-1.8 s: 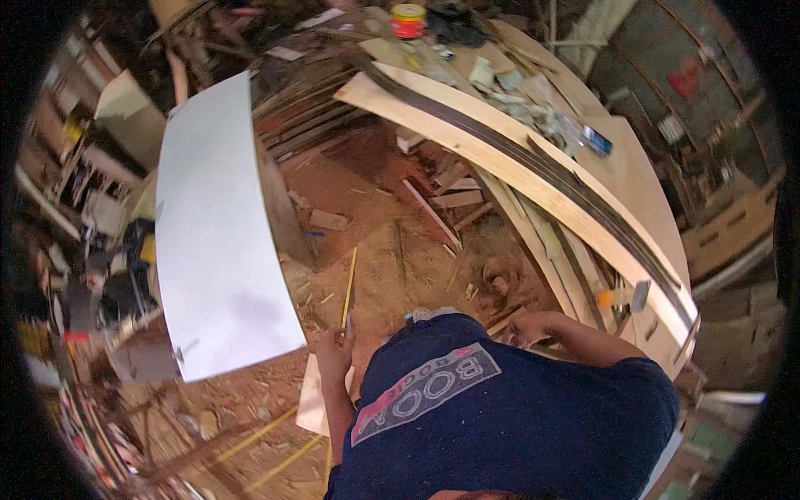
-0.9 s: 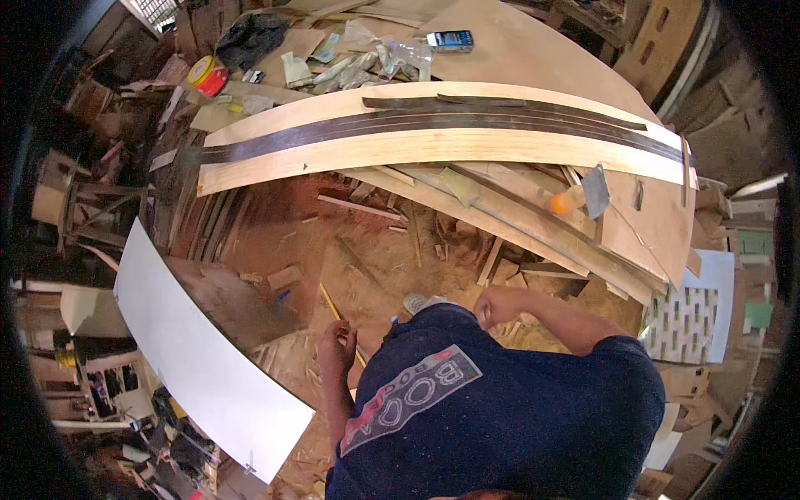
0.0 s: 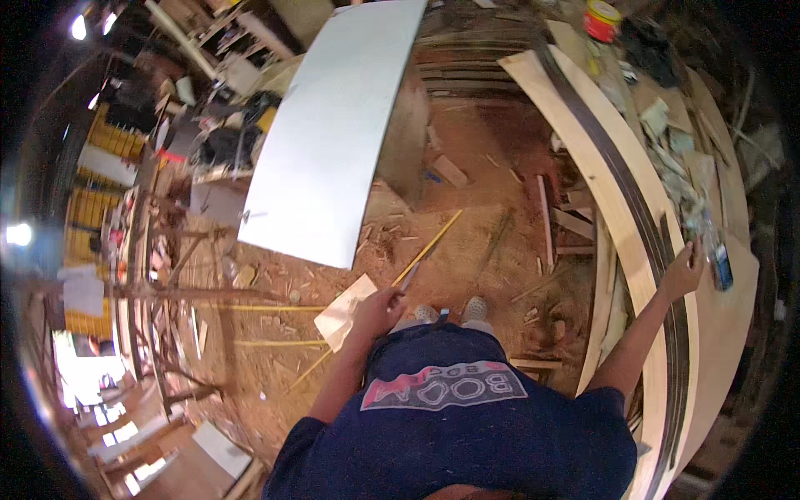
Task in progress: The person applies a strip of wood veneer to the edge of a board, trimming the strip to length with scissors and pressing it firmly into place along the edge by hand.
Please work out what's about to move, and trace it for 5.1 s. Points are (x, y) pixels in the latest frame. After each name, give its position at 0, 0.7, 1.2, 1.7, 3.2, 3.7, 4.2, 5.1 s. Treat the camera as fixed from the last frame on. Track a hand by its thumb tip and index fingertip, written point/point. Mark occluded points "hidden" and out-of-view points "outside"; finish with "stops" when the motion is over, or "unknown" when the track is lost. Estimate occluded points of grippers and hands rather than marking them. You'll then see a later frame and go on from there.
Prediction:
long grey veneer strip: (695, 250) (396, 235) (303, 266) (260, 221) (250, 170) (230, 174) (218, 201) (211, 217)
short grey veneer strip: hidden hidden hidden hidden (206, 149) (192, 172) (194, 187) (186, 188)
left hand: (403, 304)/(398, 294) (327, 288)/(334, 288) (247, 302)/(252, 302) (225, 260)/(231, 257) (204, 187)/(205, 187) (188, 192)/(193, 191) (170, 217)/(180, 217) (167, 229)/(177, 229)
right hand: (691, 241)/(700, 237) (362, 189)/(369, 169) (254, 223)/(260, 215) (226, 204)/(228, 206) (201, 152)/(209, 149) (188, 169)/(193, 172) (191, 167)/(189, 162) (180, 167)/(179, 161)

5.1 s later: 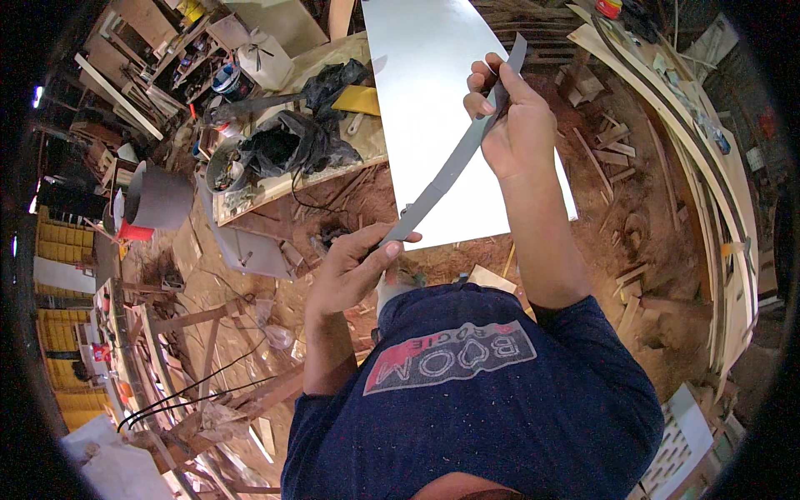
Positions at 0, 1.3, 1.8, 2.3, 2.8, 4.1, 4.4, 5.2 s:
long grey veneer strip: (414, 215) (417, 226) (418, 228) (417, 230) (418, 230) (458, 192) (459, 198) (491, 229)
short grey veneer strip: (488, 119) (490, 124) (491, 126) (489, 127) (491, 127) (562, 172) (560, 175) (565, 203)
left hand: (399, 243)/(414, 238) (406, 252)/(419, 245) (404, 255)/(417, 248) (404, 258)/(418, 250) (404, 258)/(417, 251) (362, 238)/(365, 238) (322, 246)/(324, 246) (441, 266)/(433, 261)
right hand: (509, 67)/(489, 59) (514, 76)/(492, 69) (515, 77)/(493, 70) (512, 80)/(490, 73) (512, 81)/(491, 73) (553, 143)/(551, 147) (554, 145)/(551, 150) (532, 200)/(531, 206)

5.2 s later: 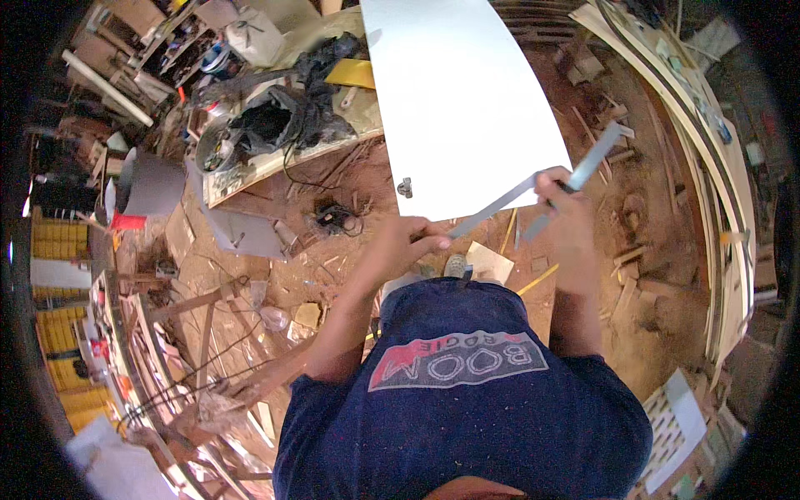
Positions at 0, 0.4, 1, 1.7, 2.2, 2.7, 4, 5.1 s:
long grey veneer strip: (498, 205) (522, 253) (477, 261) (502, 264) (481, 239) (457, 223) (456, 214) (462, 213)
short grey veneer strip: (575, 181) (600, 261) (552, 256) (557, 235) (546, 232) (541, 224) stops
left hand: (445, 244)/(436, 239) (407, 313)/(401, 307) (475, 343)/(476, 341) (456, 254)/(451, 249) (418, 243)/(414, 229) (403, 231)/(396, 224) (407, 224)/(401, 219) (398, 219)/(395, 218)
right hand: (541, 176)/(539, 183) (591, 242)/(589, 245) (540, 244)/(539, 241) (558, 231)/(556, 227) (540, 218)/(540, 217) (529, 207)/(530, 206) (533, 206)/(533, 203) (524, 206)/(528, 203)

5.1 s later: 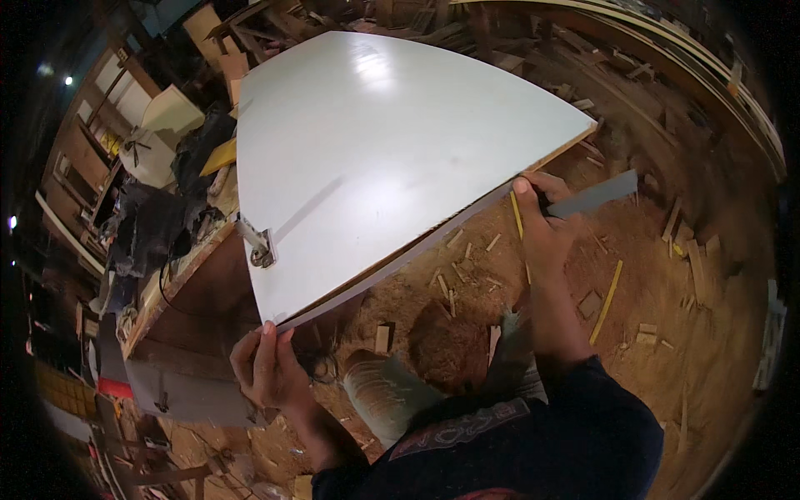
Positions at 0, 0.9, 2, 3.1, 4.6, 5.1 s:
long grey veneer strip: (400, 260) (408, 263) (400, 256) (362, 280) stops
short grey veneer strip: (569, 204) (563, 216) (559, 209) (488, 255) (505, 261) (503, 264)
left hand: (285, 327)/(268, 324) (279, 329)/(263, 324) (282, 328)/(267, 323) (299, 325)/(281, 323) stops
right hand: (522, 182)/(525, 177) (514, 193)/(521, 180) (510, 193)/(512, 170) (433, 240)/(429, 225) (446, 231)/(449, 216) (442, 233)/(443, 216)

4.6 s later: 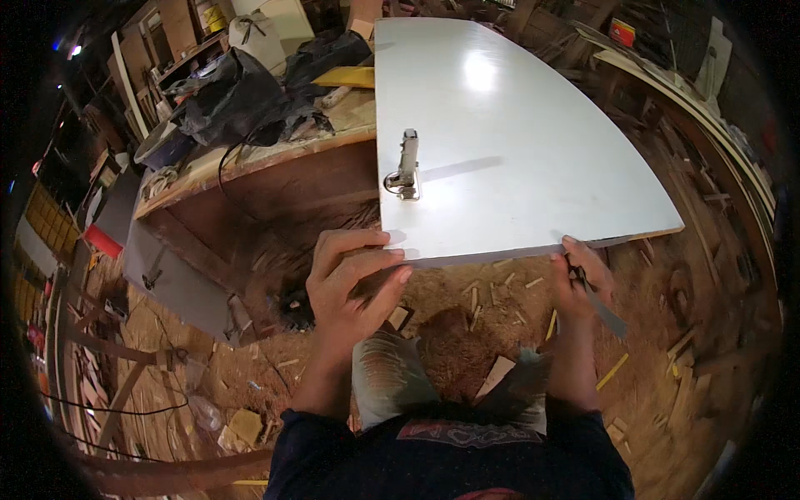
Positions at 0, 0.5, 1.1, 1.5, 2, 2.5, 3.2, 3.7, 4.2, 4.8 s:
long grey veneer strip: (481, 257) (478, 257) (499, 253) (508, 248) (525, 243) (524, 241) (522, 235) (536, 232) (541, 230) (546, 231)
short grey veneer strip: (592, 297) (593, 299) (625, 287) (624, 293) (633, 281) (628, 283) (641, 252) (639, 243) (633, 238) (633, 238)
left hand: (405, 268)/(395, 253) (398, 270)/(375, 265) (383, 268)/(385, 259) (484, 277)/(499, 265) (500, 253)/(515, 243) (497, 249)/(509, 242) (522, 250)/(530, 237) (569, 238)/(579, 229) (592, 233)/(600, 225) (604, 233)/(611, 228)
right hand: (555, 250)/(568, 240) (554, 250)/(570, 237) (594, 246)/(614, 229) (593, 246)/(612, 230) (611, 242)/(629, 228) (602, 242)/(621, 228) (629, 234)/(609, 237) (627, 232)/(606, 230) (620, 231)/(603, 229) (618, 232)/(604, 228)

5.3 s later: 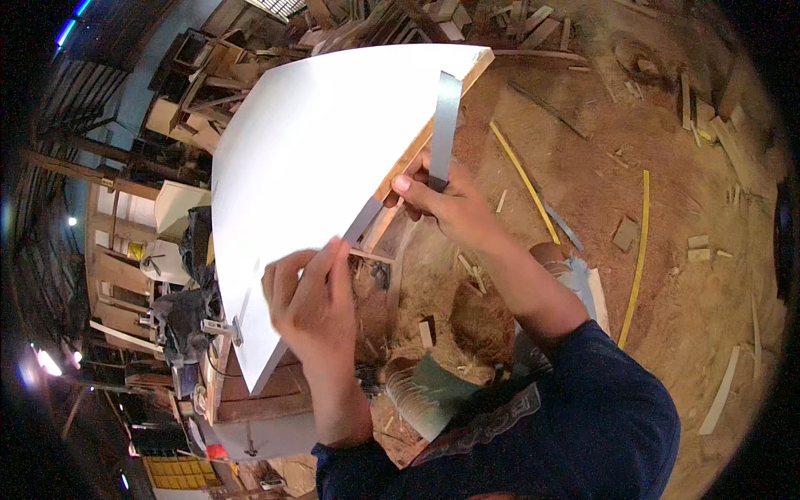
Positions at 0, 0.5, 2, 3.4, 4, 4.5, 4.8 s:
long grey veneer strip: (319, 275) (320, 294) (323, 299) (323, 299) (302, 273) (297, 292) (302, 290)
short grey veneer strip: (441, 144) (457, 148) (364, 132) (277, 379) (511, 234) (502, 228) (489, 227)
left hand: (337, 254)/(332, 244) (362, 225)/(354, 220) (271, 349)/(253, 345) (262, 355)/(251, 345) (279, 346)/(268, 346) (305, 291)/(290, 290) (315, 281)/(298, 281)
right hand: (396, 178)/(397, 190) (411, 173)/(410, 178) (389, 210)/(359, 194) (275, 399)/(264, 393) (464, 228)/(473, 229) (465, 230)/(475, 236) (457, 231)/(468, 237)

